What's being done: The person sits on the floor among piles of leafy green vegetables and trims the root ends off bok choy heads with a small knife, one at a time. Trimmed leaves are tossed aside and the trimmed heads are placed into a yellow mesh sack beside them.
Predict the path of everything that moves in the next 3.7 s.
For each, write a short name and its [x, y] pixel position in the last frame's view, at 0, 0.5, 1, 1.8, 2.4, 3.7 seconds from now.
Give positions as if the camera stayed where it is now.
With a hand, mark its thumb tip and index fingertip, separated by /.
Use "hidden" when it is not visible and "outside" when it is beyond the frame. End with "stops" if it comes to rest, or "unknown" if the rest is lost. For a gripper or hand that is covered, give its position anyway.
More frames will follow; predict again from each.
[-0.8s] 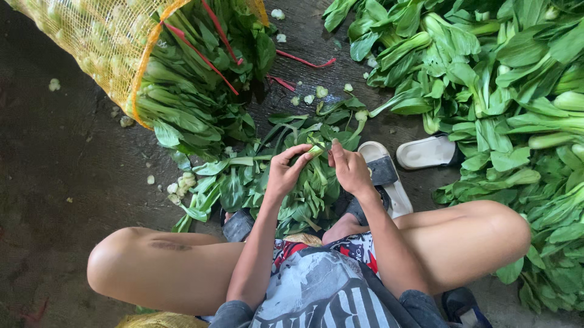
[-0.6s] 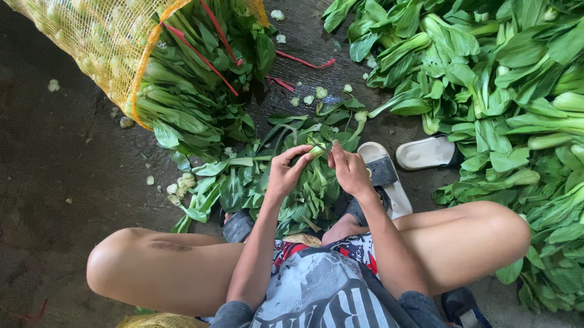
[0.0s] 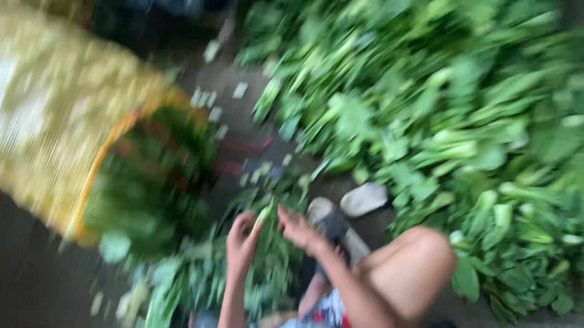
small red-handled knife: [278, 210] [280, 204] [440, 199] [285, 174] hidden [223, 261]
bok choy head: [265, 221] [276, 244] [578, 65] hidden hidden hidden
pile of loose trimmed leaves: [219, 269] [219, 269] [219, 269] [219, 269] [222, 254] [65, 310]
left hand: [260, 223]/[254, 218] [274, 218]/[272, 209] [285, 228]/[280, 219] [310, 257]/[305, 233] [296, 281]/[290, 253] [98, 228]/[109, 226]
right hand: [281, 223]/[275, 213] [268, 218]/[273, 222] [444, 186]/[433, 177] [267, 171]/[265, 167] [252, 194]/[260, 189] [210, 232]/[205, 234]

